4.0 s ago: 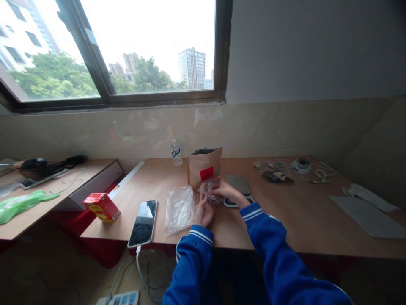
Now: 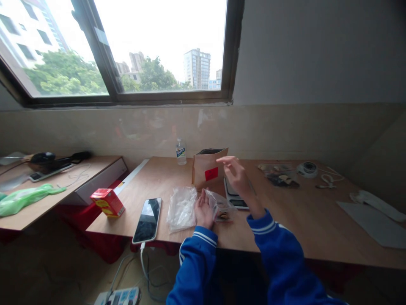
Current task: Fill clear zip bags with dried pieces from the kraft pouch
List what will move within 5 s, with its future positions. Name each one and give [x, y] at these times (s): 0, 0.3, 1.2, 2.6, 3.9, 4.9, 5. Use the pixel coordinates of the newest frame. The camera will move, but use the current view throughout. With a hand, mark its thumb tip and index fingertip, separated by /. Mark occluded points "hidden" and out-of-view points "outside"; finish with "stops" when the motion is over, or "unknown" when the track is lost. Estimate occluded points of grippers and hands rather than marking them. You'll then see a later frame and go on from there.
clear zip bag: [218, 206] [216, 205] [215, 187] [214, 187] [212, 186] [210, 189] [209, 189]
left hand: [202, 197]/[204, 190] [202, 197]/[204, 190] [217, 199]/[213, 190] [210, 195]/[208, 193] [208, 195]/[206, 192] [205, 194]/[208, 191] [204, 194]/[208, 190]
right hand: [223, 166]/[215, 161] [222, 204]/[221, 190] [223, 192]/[217, 189] [225, 165]/[226, 162] [220, 178]/[213, 183] [213, 192]/[211, 190] [214, 193]/[212, 189]

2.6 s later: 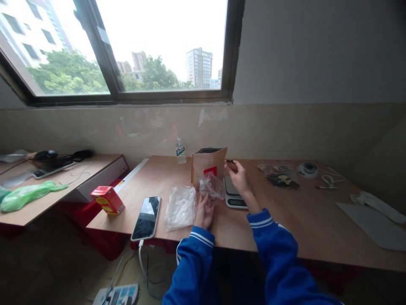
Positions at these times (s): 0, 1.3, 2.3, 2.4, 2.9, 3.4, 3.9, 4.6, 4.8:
clear zip bag: [213, 187] [210, 186] [209, 189] [208, 189] [208, 190] [208, 191] [209, 191] [230, 201] [234, 204]
tan dried pieces: hidden hidden hidden hidden [216, 180] [207, 149] hidden hidden hidden
left hand: [209, 195]/[206, 192] [207, 195]/[204, 191] [204, 194]/[206, 191] [202, 194]/[206, 190] [203, 195]/[205, 190] [203, 195]/[205, 191] [203, 195]/[206, 190] [221, 205]/[220, 200] [221, 204]/[227, 203]
right hand: [224, 165]/[225, 162] [219, 178]/[211, 183] [211, 192]/[209, 190] [212, 192]/[211, 189] [221, 179]/[220, 174] [209, 148]/[208, 145] [217, 151]/[212, 151] [234, 189]/[238, 183] [237, 195]/[238, 189]

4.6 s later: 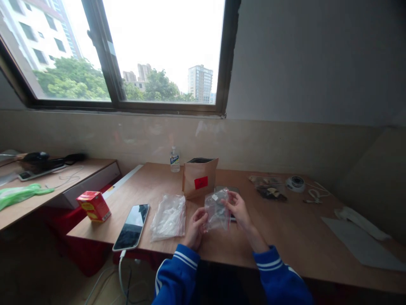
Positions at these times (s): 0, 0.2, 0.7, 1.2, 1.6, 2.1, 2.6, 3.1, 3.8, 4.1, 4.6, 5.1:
clear zip bag: [218, 210] [221, 213] [199, 217] [179, 212] [177, 212] [177, 212] hidden hidden hidden hidden hidden hidden
clear zip bag: [271, 193] [271, 193] [271, 193] [271, 193] [271, 193] [278, 194] [274, 240] [253, 250] [224, 224] [227, 225] [224, 230] [223, 235]
left hand: [209, 215]/[208, 210] [209, 213]/[214, 213] [191, 205]/[192, 207] [173, 196]/[160, 190] [188, 218]/[187, 206] [185, 212]/[187, 209] [253, 238]/[241, 213] [252, 241]/[250, 245] [236, 235]/[237, 229] [235, 232]/[235, 235] [230, 228]/[230, 237] [226, 226]/[227, 235]
right hand: [222, 198]/[226, 193] [224, 204]/[226, 199] [228, 213]/[229, 215] [251, 220]/[251, 223] [263, 197]/[264, 190] [281, 199]/[281, 202] [298, 226]/[297, 229] [259, 217]/[259, 219] [233, 228]/[232, 228] [234, 229]/[233, 233] [230, 227]/[228, 232] [227, 229]/[226, 229]

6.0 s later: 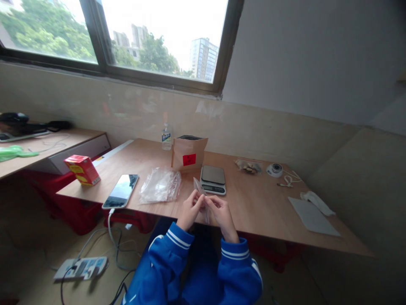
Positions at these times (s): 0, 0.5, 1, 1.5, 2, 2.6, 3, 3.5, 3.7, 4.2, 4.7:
clear zip bag: [203, 201] [220, 196] [218, 193] [182, 175] [182, 174] [180, 175] [178, 175] [181, 176] [181, 176] [182, 175] [179, 179]
brown dried pieces: hidden hidden hidden hidden hidden hidden [185, 171] [198, 129] [190, 135] hidden hidden
left hand: [205, 196]/[203, 203] [203, 196]/[201, 205] [207, 196]/[214, 196] [181, 181]/[184, 182] [181, 184]/[184, 183] [182, 184]/[185, 182] [180, 185]/[183, 182] [179, 185]/[181, 184] [179, 186]/[181, 184] [180, 185]/[182, 184] [183, 186]/[185, 185]
right hand: [205, 198]/[202, 200] [239, 193]/[237, 197] [236, 191]/[235, 190] [232, 192]/[227, 191] [196, 167]/[192, 165] [186, 181]/[186, 176] [185, 176]/[185, 167] [194, 132]/[196, 127] [188, 137]/[186, 135] [191, 139]/[188, 141] [180, 182]/[174, 176]

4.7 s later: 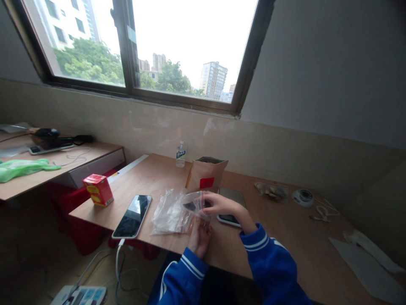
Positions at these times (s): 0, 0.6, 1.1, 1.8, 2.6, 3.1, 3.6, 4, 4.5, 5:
dark dried piece: hidden [208, 188] [215, 160] hidden hidden hidden hidden hidden hidden hidden
right hand: [201, 212]/[194, 204] [208, 193]/[208, 190] [217, 161]/[214, 160] [205, 197]/[203, 201] [191, 212]/[194, 212] [197, 201]/[195, 203] [195, 208]/[197, 211] [195, 206]/[195, 207] [194, 205]/[194, 206] [196, 201]/[197, 207]

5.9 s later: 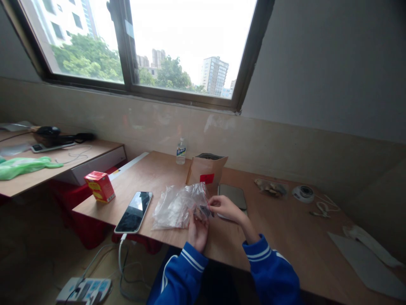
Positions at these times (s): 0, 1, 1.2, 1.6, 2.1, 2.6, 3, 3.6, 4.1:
clear zip bag: [196, 201] [200, 203] [200, 202] [201, 204] [207, 201] [208, 203] [204, 201] [217, 201] [250, 219]
dark pointed dried slice: [206, 210] [205, 158] hidden hidden hidden hidden hidden hidden hidden
left hand: [193, 209]/[195, 203] [194, 210]/[196, 206] [194, 211]/[195, 206] [200, 215]/[198, 205] [205, 213]/[205, 210] [202, 212]/[203, 209] [201, 211]/[202, 208] [208, 212]/[206, 210] [230, 234]/[227, 231]
right hand: [205, 208]/[207, 210] [208, 155]/[206, 155] [220, 152]/[215, 154] [207, 198]/[206, 198] [205, 213]/[200, 207] [205, 213]/[206, 205] [223, 170]/[226, 163] [227, 210]/[227, 200] [257, 218]/[250, 217]

